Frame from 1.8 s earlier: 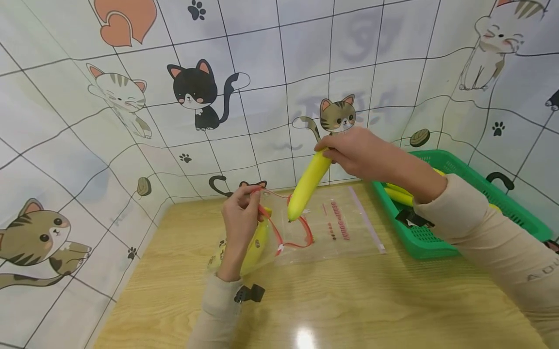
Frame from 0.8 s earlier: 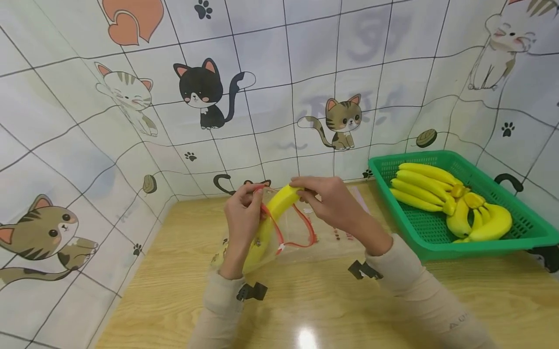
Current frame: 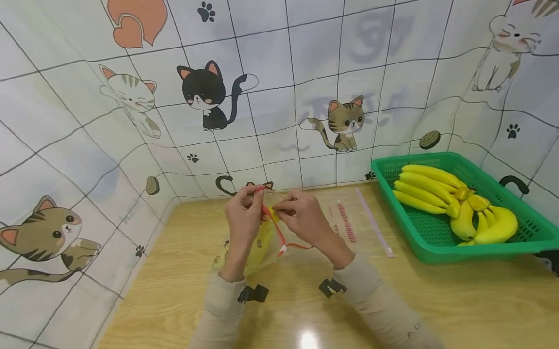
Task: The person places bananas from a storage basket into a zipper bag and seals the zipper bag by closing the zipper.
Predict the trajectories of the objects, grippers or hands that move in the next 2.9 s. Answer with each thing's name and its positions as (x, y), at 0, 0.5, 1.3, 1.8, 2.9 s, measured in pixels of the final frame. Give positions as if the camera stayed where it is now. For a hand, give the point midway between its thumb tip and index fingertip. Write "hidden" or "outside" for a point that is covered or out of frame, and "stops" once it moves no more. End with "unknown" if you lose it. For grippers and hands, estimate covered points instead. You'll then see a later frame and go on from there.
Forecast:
single yellow banana: (265, 228) (265, 234) (261, 249) (261, 252) (268, 233)
left hand: (267, 189) (268, 190) (270, 189) (269, 189) (255, 187)
right hand: (278, 212) (277, 211) (270, 219) (267, 220) (330, 193)

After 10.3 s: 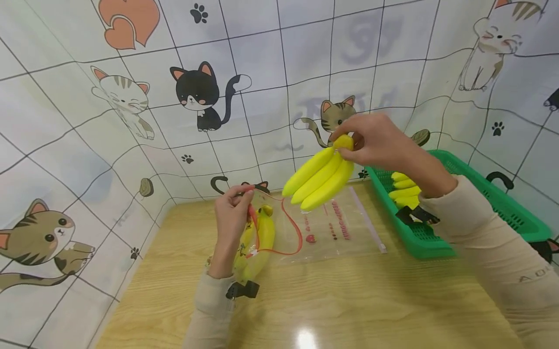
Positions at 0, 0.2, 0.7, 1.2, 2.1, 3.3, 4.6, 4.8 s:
bunch of three yellow bananas: (321, 177) (306, 187) (283, 211) (276, 226) (260, 235) (259, 229) (273, 246) (276, 249)
clear Mickey zipper bag with red zipper: (257, 241) (257, 241) (256, 241) (255, 241) (255, 243) (252, 241) (273, 240) (276, 240)
left hand: (256, 190) (257, 190) (256, 190) (256, 189) (259, 188) (254, 186) (245, 178) (252, 176)
right hand: (340, 147) (326, 160) (300, 184) (284, 204) (265, 217) (271, 217) (297, 198) (302, 192)

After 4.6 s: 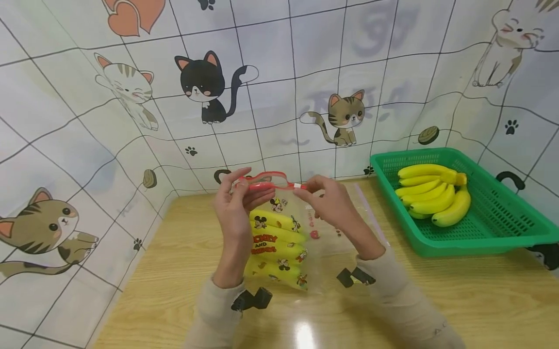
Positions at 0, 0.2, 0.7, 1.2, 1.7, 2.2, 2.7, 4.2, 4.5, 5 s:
bunch of three yellow bananas: (278, 242) (282, 246) (296, 236) (306, 237) (301, 233) (301, 233) (301, 234) (314, 235) stops
clear Mickey zipper bag with red zipper: (278, 237) (282, 237) (295, 225) (305, 223) (300, 220) (301, 222) (302, 223) (311, 224) stops
left hand: (251, 173) (259, 171) (276, 180) (300, 188) (318, 157) (336, 175) (338, 175) (331, 179) (327, 182) (319, 181)
right hand: (303, 194) (308, 188) (325, 176) (336, 173) (336, 173) (336, 172) (341, 170) (343, 176) stops

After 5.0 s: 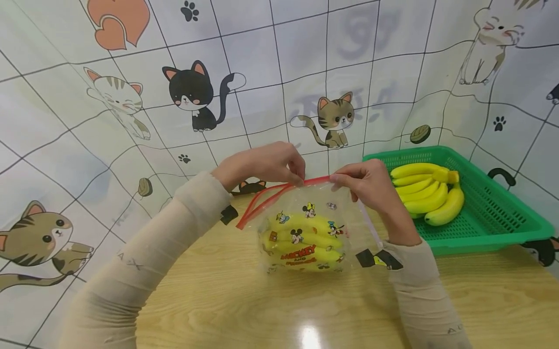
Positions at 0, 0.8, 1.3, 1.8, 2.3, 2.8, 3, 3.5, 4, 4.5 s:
left hand: (305, 185) (307, 184) (300, 185) (293, 186) (289, 188) (284, 188) (283, 187) (280, 188) (276, 189) (273, 188)
right hand: (334, 179) (329, 177) (332, 176) (334, 176) (335, 176) (336, 176) (338, 175) (341, 174) (343, 173) (346, 174)

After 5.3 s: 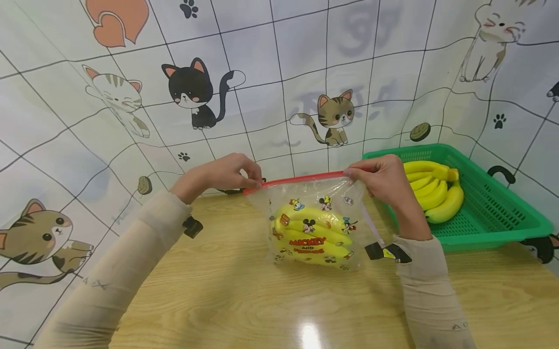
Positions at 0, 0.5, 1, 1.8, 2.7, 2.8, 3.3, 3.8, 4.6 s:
bunch of three yellow bananas: (313, 231) (313, 231) (314, 231) (308, 229) (305, 227) (304, 227) (292, 216) (247, 205) (225, 221)
clear Mickey zipper bag with red zipper: (310, 222) (310, 221) (312, 222) (306, 219) (305, 215) (304, 215) (292, 203) (246, 200) (226, 222)
left hand: (262, 188) (255, 190) (260, 188) (256, 184) (288, 218) (288, 218) (274, 211) (233, 204) (208, 218)
right hand: (350, 170) (350, 171) (354, 179) (349, 178) (345, 224) (339, 226) (333, 213) (279, 202) (253, 224)

